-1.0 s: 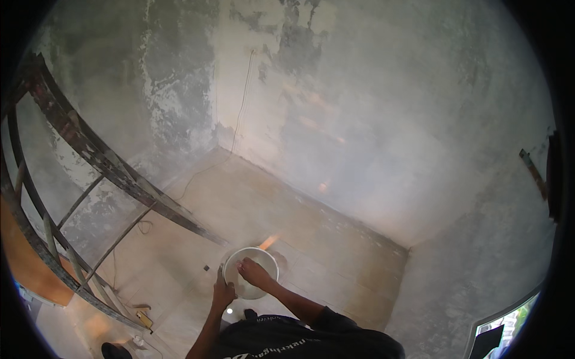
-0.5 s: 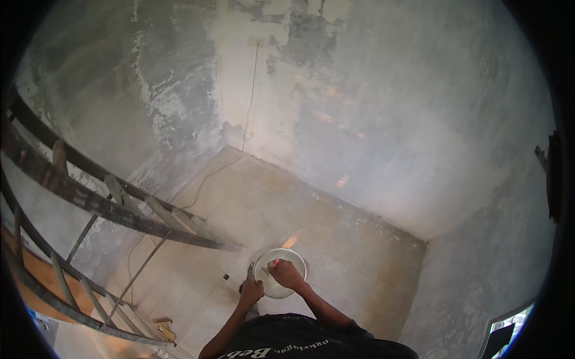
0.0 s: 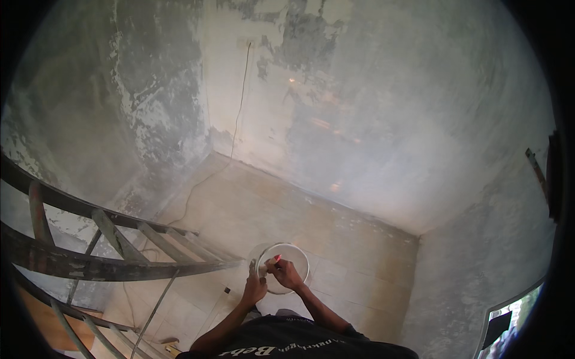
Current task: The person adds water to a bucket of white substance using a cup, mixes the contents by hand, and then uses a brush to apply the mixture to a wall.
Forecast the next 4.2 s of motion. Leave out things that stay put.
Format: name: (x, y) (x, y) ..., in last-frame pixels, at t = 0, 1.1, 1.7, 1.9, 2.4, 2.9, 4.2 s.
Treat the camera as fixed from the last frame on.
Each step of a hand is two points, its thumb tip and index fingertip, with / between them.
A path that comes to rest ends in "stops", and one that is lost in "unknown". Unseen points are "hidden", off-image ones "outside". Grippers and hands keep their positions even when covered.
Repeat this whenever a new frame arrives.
white bucket: (283, 267) (276, 261) (271, 251) (264, 244) (281, 205) (272, 171) (239, 130)
paint brush with red-tipped handle: (270, 264) (271, 257) (264, 253) (259, 242) (267, 200) (268, 167) (255, 120)
left hand: (262, 279)/(252, 262) (258, 271)/(246, 257) (250, 261)/(240, 244) (246, 254)/(235, 239) (262, 214)/(253, 202) (257, 179)/(249, 169) (226, 131)/(229, 128)
right hand: (269, 266)/(268, 264) (270, 254)/(266, 254) (264, 253)/(265, 252) (258, 244)/(259, 246) (266, 198)/(264, 198) (268, 168)/(266, 166) (256, 119)/(255, 119)

